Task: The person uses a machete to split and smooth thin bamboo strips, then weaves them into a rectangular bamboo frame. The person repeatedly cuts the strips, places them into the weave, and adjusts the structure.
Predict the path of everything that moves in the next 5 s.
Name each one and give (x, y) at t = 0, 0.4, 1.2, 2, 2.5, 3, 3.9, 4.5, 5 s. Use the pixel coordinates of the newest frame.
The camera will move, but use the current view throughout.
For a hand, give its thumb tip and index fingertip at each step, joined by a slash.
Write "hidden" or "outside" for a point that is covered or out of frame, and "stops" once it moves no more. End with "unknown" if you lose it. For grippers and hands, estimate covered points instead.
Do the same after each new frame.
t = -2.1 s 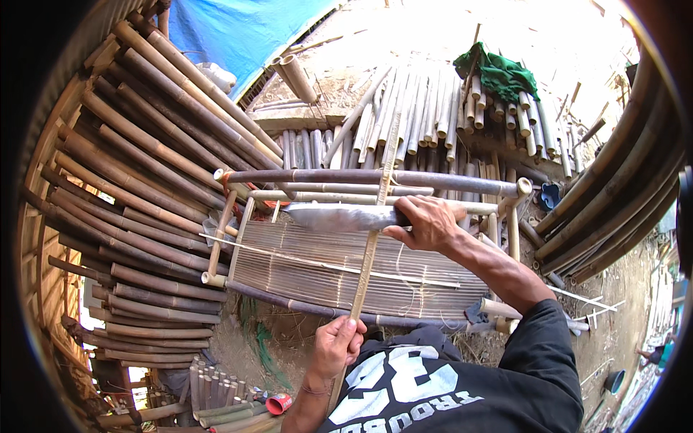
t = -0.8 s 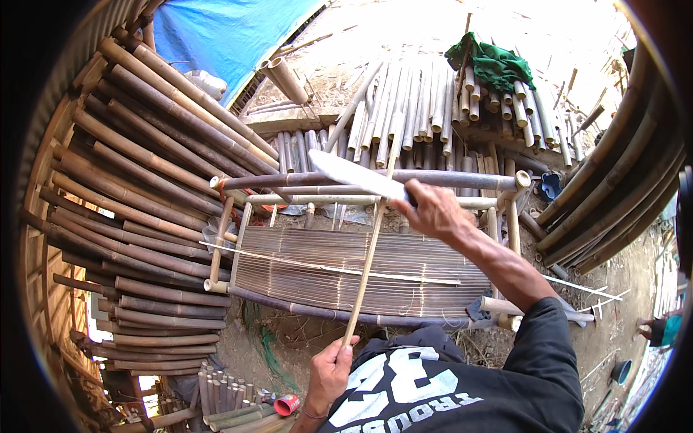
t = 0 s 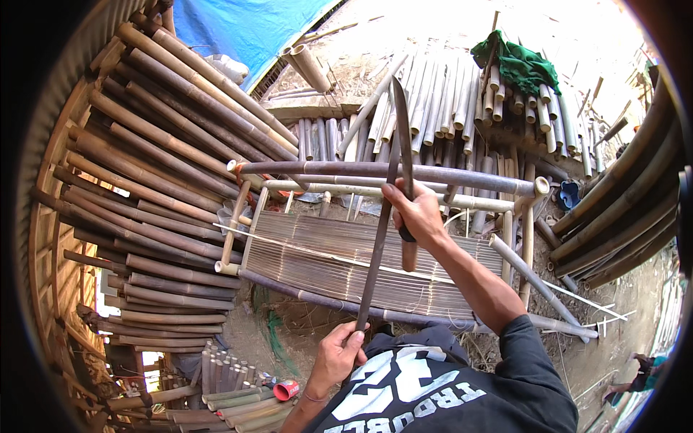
machete with wooden handle: (407, 173) (424, 129) (404, 160) (364, 264) (385, 232) (442, 152) (475, 133) (459, 127) (381, 236)
dark-skinned bamboo strip: (382, 227) (390, 222) (381, 218) (358, 238) (381, 222) (400, 230) (410, 220) (368, 217) (377, 207)
left hand: (356, 334)/(362, 324) (347, 346)/(364, 335) (345, 332)/(367, 322) (346, 306)/(348, 290) (352, 319)/(357, 307) (331, 371)/(335, 359) (316, 374)/(316, 369) (334, 323)/(340, 309) (360, 262)/(374, 261)
right hand: (389, 184)/(391, 192) (404, 135)/(406, 147) (381, 176)/(384, 186) (364, 279)/(385, 260) (389, 248)/(406, 237) (442, 165)/(461, 167) (474, 144)/(491, 141) (463, 145)/(476, 151) (382, 256)/(403, 243)

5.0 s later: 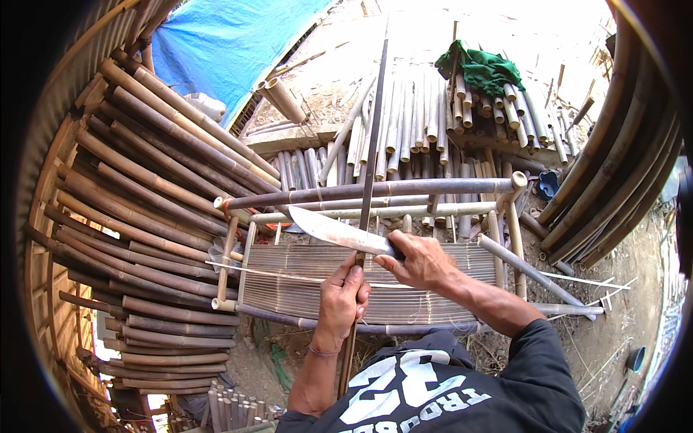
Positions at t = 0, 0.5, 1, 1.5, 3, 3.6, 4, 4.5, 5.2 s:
machete with wooden handle: (372, 244) (411, 193) (509, 117) (484, 127) (448, 186) (494, 98) (372, 261) (397, 184) (586, 269)
dark-skinned bamboo strip: (365, 216) (399, 215) (444, 210) (452, 163) (437, 218) (385, 231) (370, 237) (382, 251) (455, 302)
left hand: (356, 270)/(369, 267) (384, 275)/(387, 255) (346, 363)/(359, 351) (414, 243)/(431, 227) (398, 303)/(411, 289) (349, 341)/(365, 333) (348, 304)/(374, 296) (341, 357)/(366, 351) (407, 306)/(390, 313)
right hand: (376, 261)/(394, 248) (414, 212)/(434, 205) (509, 135)/(514, 140) (486, 156)/(499, 141) (455, 205)/(472, 198) (488, 123)/(489, 136) (379, 266)/(398, 247) (407, 196)/(424, 193) (582, 258)/(579, 252)

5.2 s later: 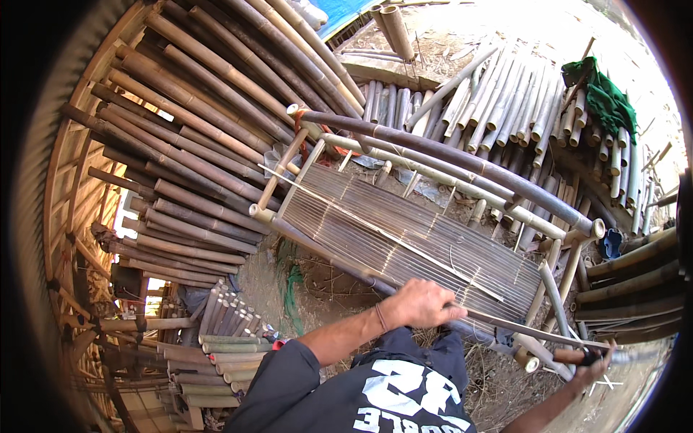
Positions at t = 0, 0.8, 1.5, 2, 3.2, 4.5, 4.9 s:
machete with wooden handle: (609, 357) (599, 344) (598, 333) (596, 319) (514, 264) (485, 358) (463, 411)
dark-skinned bamboo strip: (500, 323) (449, 228) (441, 222) (438, 213) (472, 230) hidden hidden
left hand: (464, 312)/(441, 307) (441, 209)/(422, 221) (432, 203)/(416, 215) (429, 196)/(413, 208) (462, 217)/(444, 216) (502, 300)/(505, 297) (456, 291)/(456, 282)
right hand: (612, 345)/(612, 337) (597, 326)/(588, 329) (598, 318)/(590, 318) (595, 304)/(587, 303) (504, 274)/(517, 266) (474, 363)/(485, 359) (455, 413)/(462, 415)

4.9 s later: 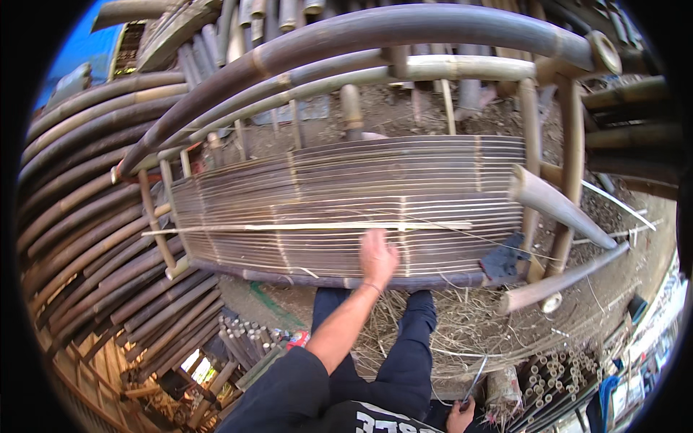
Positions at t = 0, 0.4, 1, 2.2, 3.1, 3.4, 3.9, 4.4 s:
machete with wooden handle: (470, 392) (444, 394) (402, 393) outside outside outside outside hidden
pale thin bamboo strip: (298, 226) (270, 230) (213, 408) hidden outside outside outside outside
left hand: (391, 246)/(384, 234) (272, 235)/(267, 228) (252, 375)/(248, 368) unknown
right hand: (457, 403)/(471, 395) (425, 412)/(429, 414) (395, 399)/(392, 399) outside outside outside outside outside

